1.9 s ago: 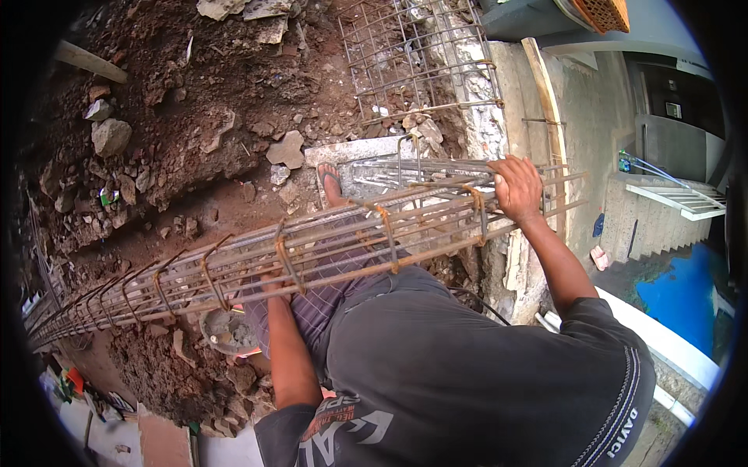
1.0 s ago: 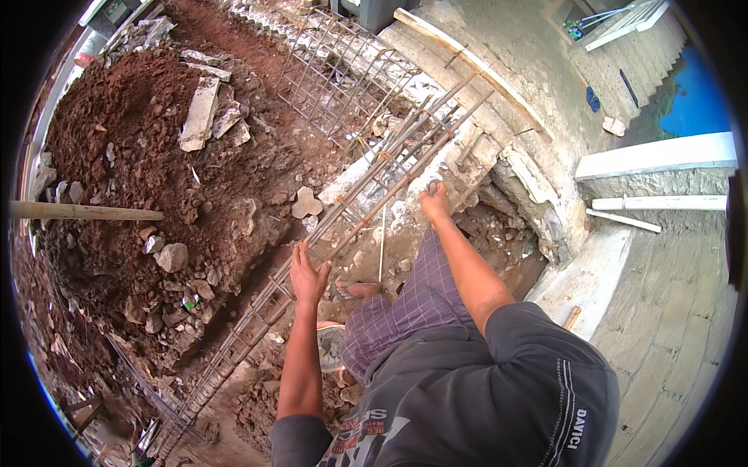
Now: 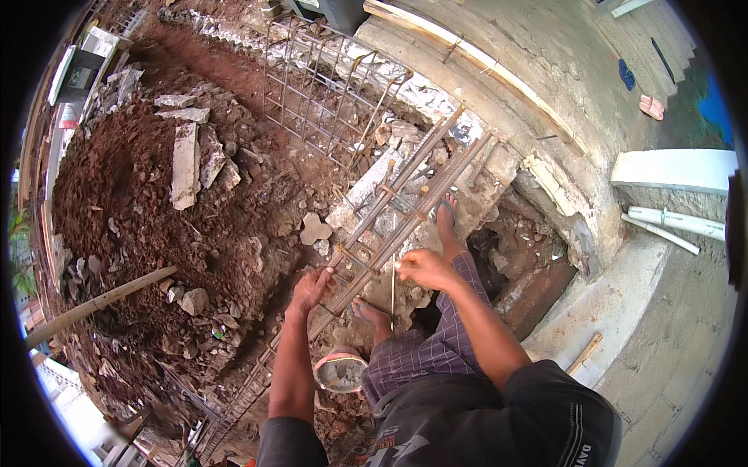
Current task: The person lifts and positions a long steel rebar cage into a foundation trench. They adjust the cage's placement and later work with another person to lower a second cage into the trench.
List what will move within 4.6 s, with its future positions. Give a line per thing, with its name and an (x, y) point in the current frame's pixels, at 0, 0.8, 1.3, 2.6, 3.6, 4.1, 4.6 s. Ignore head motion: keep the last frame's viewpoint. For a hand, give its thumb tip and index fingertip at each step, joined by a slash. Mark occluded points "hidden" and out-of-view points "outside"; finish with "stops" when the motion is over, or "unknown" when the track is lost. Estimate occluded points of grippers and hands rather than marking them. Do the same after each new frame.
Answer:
long steel rebar cage: (339, 274) (338, 281) (315, 305) (295, 318) (307, 307) (346, 290) (360, 282)
left hand: (330, 268)/(332, 277) (343, 269)/(333, 279) (338, 272)/(318, 255) (331, 357)/(328, 351) (291, 306)/(287, 308) (295, 299)/(303, 322) (312, 329)/(307, 332)
right hand: (397, 262)/(404, 263) (443, 142)/(444, 121) (452, 291)/(453, 273) (432, 281)/(435, 273) (420, 242)/(418, 237) (380, 258)/(378, 259) (343, 250)/(325, 262)

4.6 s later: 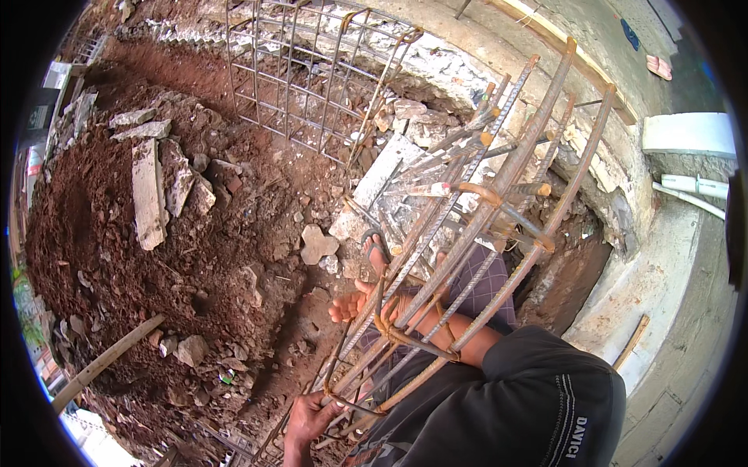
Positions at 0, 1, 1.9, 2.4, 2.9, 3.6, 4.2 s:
long steel rebar cage: (392, 315) (312, 313) (372, 323) (383, 335) (389, 334) (403, 337) (395, 341)
left hand: (344, 403)/(336, 402) outside outside outside (258, 464)/outside (260, 464)/outside (266, 455)/(263, 466)
right hand: (364, 279)/(342, 298) (302, 338)/(300, 373) (310, 307)/(316, 338) (304, 304)/(303, 331) (304, 307)/(303, 330) (310, 307)/(313, 335) (434, 282)/(432, 278)

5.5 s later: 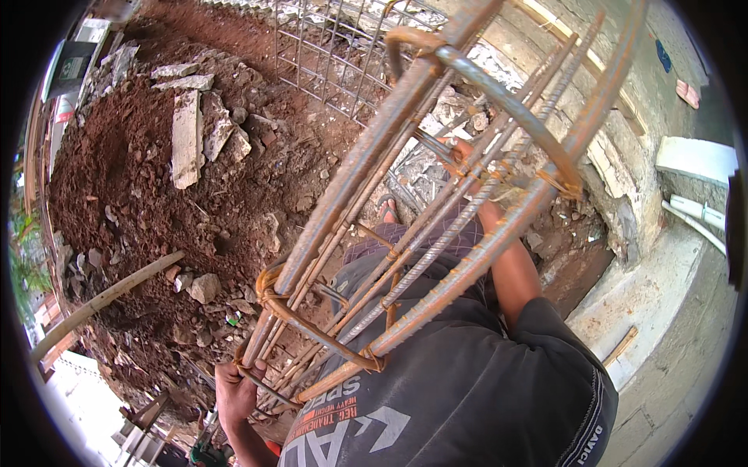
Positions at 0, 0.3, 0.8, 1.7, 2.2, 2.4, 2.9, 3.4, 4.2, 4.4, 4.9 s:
long steel rebar cage: (362, 286) (334, 247) (366, 274) (365, 271) (338, 283) (335, 270) (358, 233) (347, 234) (350, 233) (336, 249) (338, 257)
left hand: (263, 361)/(251, 384) (257, 347)/(252, 370) (280, 350)/(274, 365) (305, 315)/(298, 331) (323, 280)/(317, 286) (321, 271)/(316, 272) (317, 268)/(313, 273) (316, 262)/(308, 268) (332, 249)/(304, 268) (348, 245)/(308, 268) (359, 248)/(315, 270)
right hand: (445, 155)/(440, 144) (443, 158)/(440, 146) (468, 177)/(465, 162) (418, 275)/(415, 270) (449, 259)/(447, 252) (458, 256)/(455, 242) (515, 47)/(519, 29) (502, 51)/(508, 59) (480, 69)/(481, 58) (484, 78)/(481, 56) (495, 76)/(493, 54)

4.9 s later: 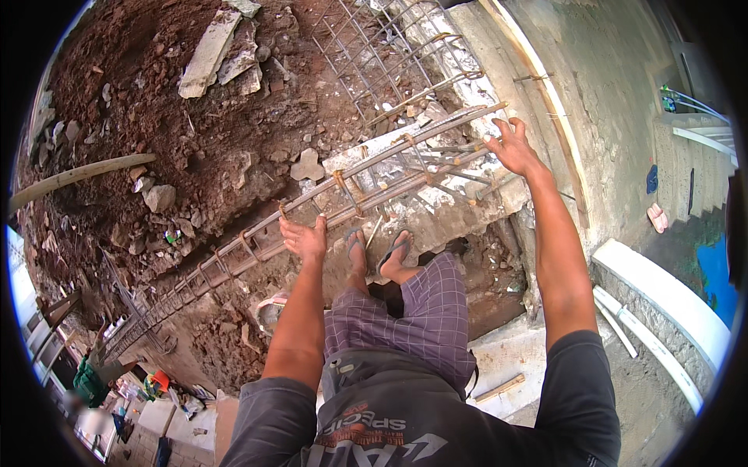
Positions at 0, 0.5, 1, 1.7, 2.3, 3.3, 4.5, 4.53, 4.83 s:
long steel rebar cage: (306, 216) (322, 209) (324, 208) (323, 206) (327, 204) (289, 227) (174, 259) stops
left hand: (321, 215)/(277, 219) (311, 226)/(272, 226) (304, 228)/(267, 226) (304, 227)/(267, 225) (297, 230)/(264, 227) (314, 215)/(278, 215) (359, 369)/(359, 363) (351, 371)/(351, 365) (370, 390)/(373, 382)
right hand: (488, 138)/(496, 120) (481, 143)/(494, 126) (477, 142)/(491, 125) (484, 141)/(492, 125) (480, 143)/(489, 130) (512, 129)/(506, 127) (349, 254)/(338, 231) (345, 257)/(336, 234) (227, 277)/(224, 264)

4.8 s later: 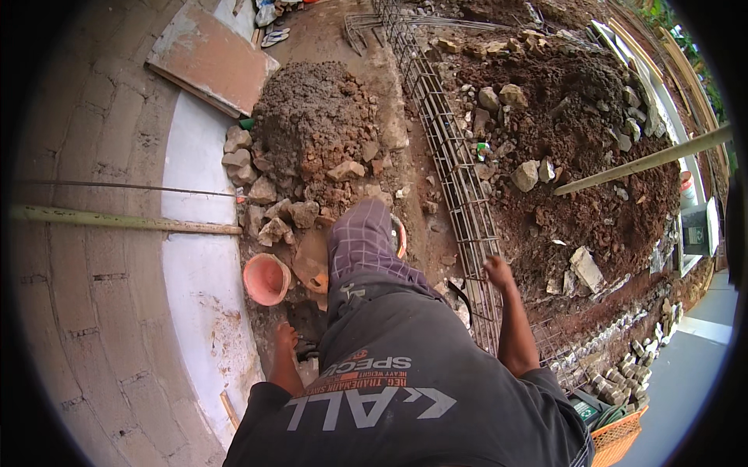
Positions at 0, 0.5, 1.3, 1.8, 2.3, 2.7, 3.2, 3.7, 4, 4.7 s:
long steel rebar cage: (446, 152) (446, 152) (446, 152) (446, 152) (446, 152) (446, 152) (446, 152) (446, 152) (446, 152) (374, 4)
left hand: (288, 322)/(290, 321) (303, 242)/(304, 242) (309, 90)/(308, 96) (300, 91)/(304, 95) (305, 33)/(302, 41) (301, 6)/(299, 13) outside outside outside outside
right hand: (483, 264)/(486, 258) (448, 171)/(445, 170) (445, 141)/(446, 147) (411, 8)/(413, 11) (428, 38)/(431, 45) (405, 7)/(408, 12) outside outside outside (369, 14)/(372, 20)

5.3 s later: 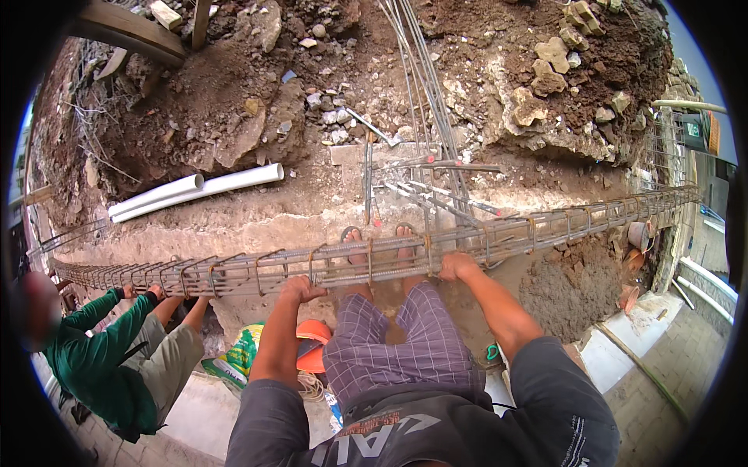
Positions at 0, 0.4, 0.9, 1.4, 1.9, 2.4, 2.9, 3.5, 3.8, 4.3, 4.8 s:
long steel rebar cage: (374, 259) (373, 302) (404, 286) (420, 202) (401, 147) (392, 169) (376, 205) (362, 207) (359, 215) (377, 224) (385, 208)
left hand: (326, 294)/(305, 288) (309, 349)/(277, 327) (370, 381)/(324, 350) (337, 341)/(269, 304) (342, 251)/(291, 223) (346, 269)/(295, 250) (333, 274)/(295, 255) (257, 218)/(264, 203) (262, 222)/(277, 213) (261, 226)/(275, 219) (249, 216)/(261, 212)
right hand: (444, 275)/(448, 270) (467, 318)/(473, 306) (532, 314)/(544, 301) (561, 259)/(565, 247) (538, 199)/(542, 193) (568, 167)/(565, 144) (548, 155)/(553, 155) (550, 158)/(560, 148) (565, 150)/(568, 169) (562, 178)/(585, 205) (614, 157)/(627, 193)

